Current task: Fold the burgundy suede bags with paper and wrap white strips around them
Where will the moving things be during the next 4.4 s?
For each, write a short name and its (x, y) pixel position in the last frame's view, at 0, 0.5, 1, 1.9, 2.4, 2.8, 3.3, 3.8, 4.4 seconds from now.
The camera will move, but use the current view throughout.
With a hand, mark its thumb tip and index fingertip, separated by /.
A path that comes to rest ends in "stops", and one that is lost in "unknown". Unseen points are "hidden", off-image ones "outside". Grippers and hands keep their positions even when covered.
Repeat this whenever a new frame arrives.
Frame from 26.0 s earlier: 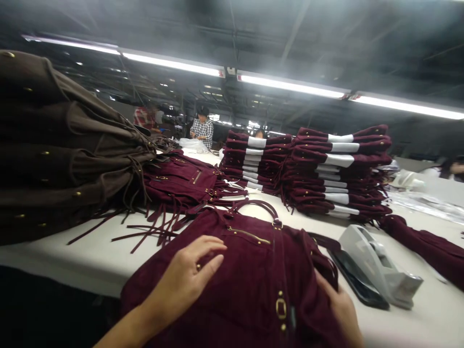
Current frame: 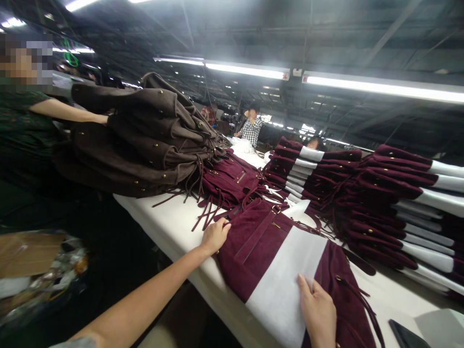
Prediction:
burgundy suede bag: (286, 276) (283, 271) (282, 275) (288, 275) (293, 286) (288, 287) (300, 289) (291, 282) (293, 282)
white paper strip: (289, 285) (346, 338) outside stops
left hand: (228, 225)/(228, 227) (235, 277)/(243, 253) (229, 277)/(234, 257) (231, 271)/(233, 258) (233, 270)/(231, 266) (217, 270)/(224, 260) (221, 240)/(222, 233) (230, 237)/(232, 230) (233, 232)/(235, 226)
right hand: (302, 277)/(299, 285) outside/(315, 339) outside (366, 323)/(360, 308) outside/(390, 338) unknown

